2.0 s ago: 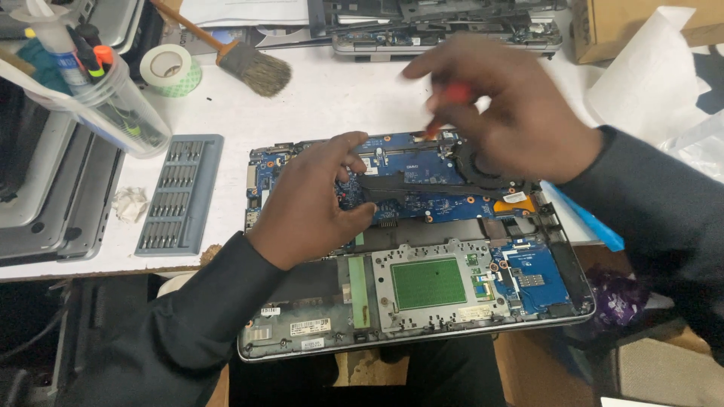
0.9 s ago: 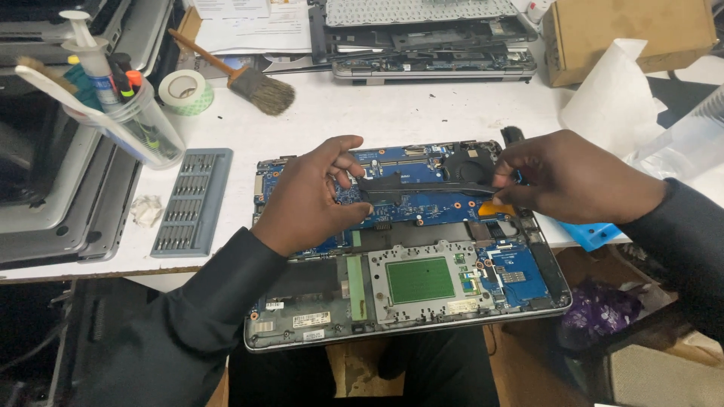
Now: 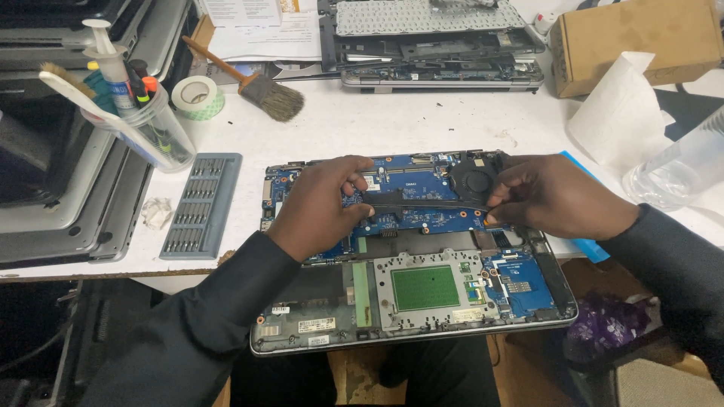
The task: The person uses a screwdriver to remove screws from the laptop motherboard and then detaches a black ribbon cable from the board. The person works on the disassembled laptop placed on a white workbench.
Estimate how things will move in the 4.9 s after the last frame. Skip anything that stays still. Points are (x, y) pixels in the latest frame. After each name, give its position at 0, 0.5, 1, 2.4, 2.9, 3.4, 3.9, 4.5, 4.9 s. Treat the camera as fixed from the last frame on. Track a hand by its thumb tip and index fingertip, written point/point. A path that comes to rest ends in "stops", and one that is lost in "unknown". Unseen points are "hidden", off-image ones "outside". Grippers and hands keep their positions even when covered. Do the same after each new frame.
right hand: (489, 220)/(492, 216) (504, 199)/(499, 190) (520, 180)/(512, 170) (516, 161)/(512, 159) (504, 166)/(512, 158) (504, 165)/(510, 156) (507, 156)/(510, 150) (504, 161)/(505, 155) (516, 156)/(515, 156)

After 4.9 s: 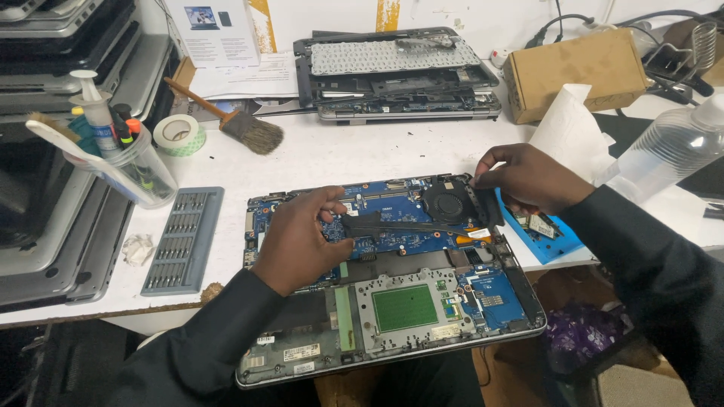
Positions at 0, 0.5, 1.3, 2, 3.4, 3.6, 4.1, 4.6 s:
red and orange screwdriver: hidden (534, 191) (533, 201) (524, 187) (500, 167) (496, 174) (487, 180) (497, 176)
right hand: (480, 182)/(480, 181) (510, 168)/(480, 153) (509, 173)/(476, 156) (488, 187)/(474, 178) (479, 183)/(471, 169) (477, 193)/(467, 178) (475, 190)/(468, 182) (484, 126)/(469, 138)

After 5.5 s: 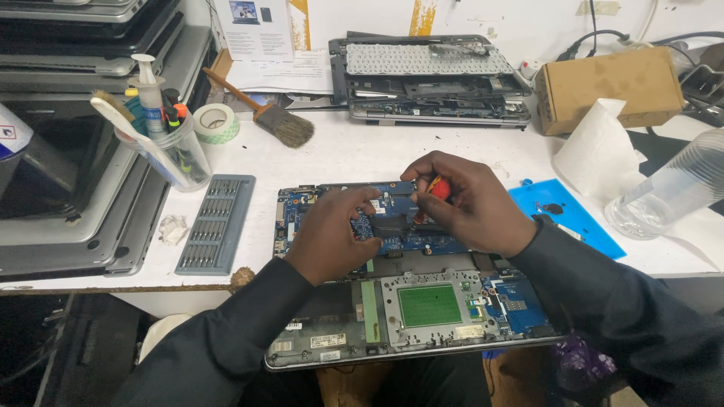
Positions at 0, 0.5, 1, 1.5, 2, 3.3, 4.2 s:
red and orange screwdriver: (433, 197) (421, 198) (415, 202) (407, 206) (423, 202) (415, 198) (414, 202)
right hand: (419, 198)/(404, 179) (411, 200)/(399, 188) (386, 222)/(376, 190) (402, 223)/(402, 187) (415, 211)/(426, 190) (407, 208)/(424, 197) (402, 214)/(427, 191)

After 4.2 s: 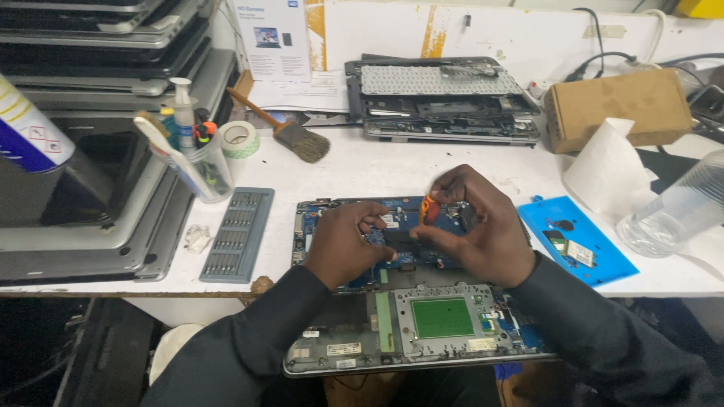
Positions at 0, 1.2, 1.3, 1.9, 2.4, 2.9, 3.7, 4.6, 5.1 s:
red and orange screwdriver: (428, 215) (439, 214) (427, 218) (424, 217) (417, 185) (395, 189) (389, 193) (380, 191) (387, 193)
left hand: (392, 251)/(382, 212) (391, 253)/(383, 213) (391, 252)/(384, 213) (391, 252)/(384, 212) (375, 255)/(375, 203) (371, 264)/(367, 201) (391, 378)/(381, 285) (391, 345)/(382, 323) (391, 350)/(383, 324)
right hand: (416, 227)/(439, 205) (427, 222)/(452, 211) (412, 228)/(430, 202) (423, 219)/(431, 202) (416, 195)/(419, 152) (397, 199)/(397, 161) (379, 196)/(397, 176) (386, 191)/(382, 171) (370, 206)/(387, 184)

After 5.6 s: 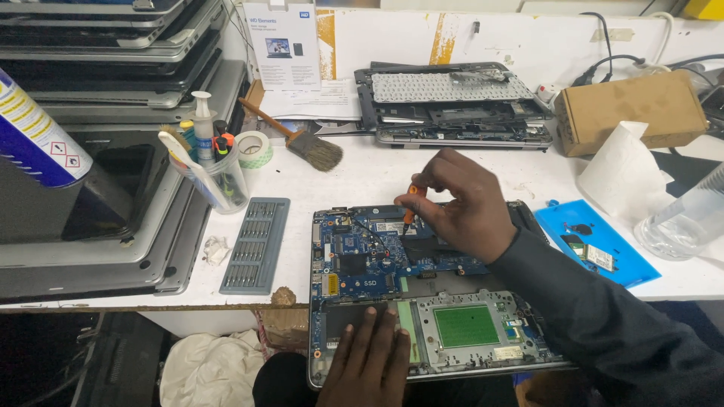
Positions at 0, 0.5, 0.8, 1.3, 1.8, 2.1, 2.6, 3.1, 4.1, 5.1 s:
red and orange screwdriver: (413, 203) (412, 202) (410, 204) (408, 207) (410, 202) (414, 204) (407, 206) (402, 208) (440, 214) (435, 226)
left hand: (417, 365)/(405, 333) (419, 369)/(406, 332) (418, 367)/(405, 333) (418, 368)/(405, 334) (412, 363)/(405, 334) (413, 365)/(405, 334) (421, 375)/(407, 332) (415, 373)/(406, 336) (412, 376)/(409, 334) (413, 380)/(408, 336)
right hand: (398, 201)/(421, 194) (404, 197)/(418, 189) (399, 206)/(416, 192) (411, 199)/(407, 193) (397, 209)/(413, 188) (400, 214)/(421, 191) (405, 210)/(419, 199) (391, 215)/(397, 182) (430, 220)/(445, 194) (434, 231)/(444, 209)

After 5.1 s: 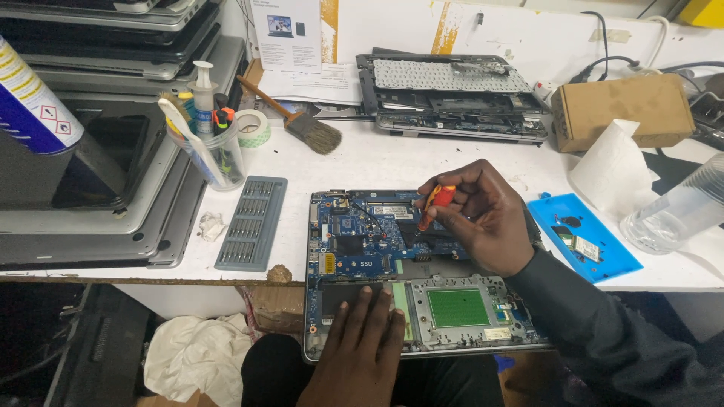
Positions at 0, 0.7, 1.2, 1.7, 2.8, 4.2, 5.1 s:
red and orange screwdriver: (434, 206) (423, 214) (424, 211) (418, 208) (422, 210) (429, 211) (431, 208)
left hand: (404, 357)/(401, 316) (397, 351)/(399, 316) (394, 353)/(398, 317) (420, 404)/(399, 315) (418, 384)/(399, 314) (325, 300)/(319, 264) (325, 302)/(324, 266)
right hand: (433, 211)/(444, 190) (410, 234)/(429, 201) (414, 216)/(433, 202) (408, 220)/(418, 199) (414, 220)/(431, 210) (413, 214)/(440, 208) (415, 215)/(446, 205)

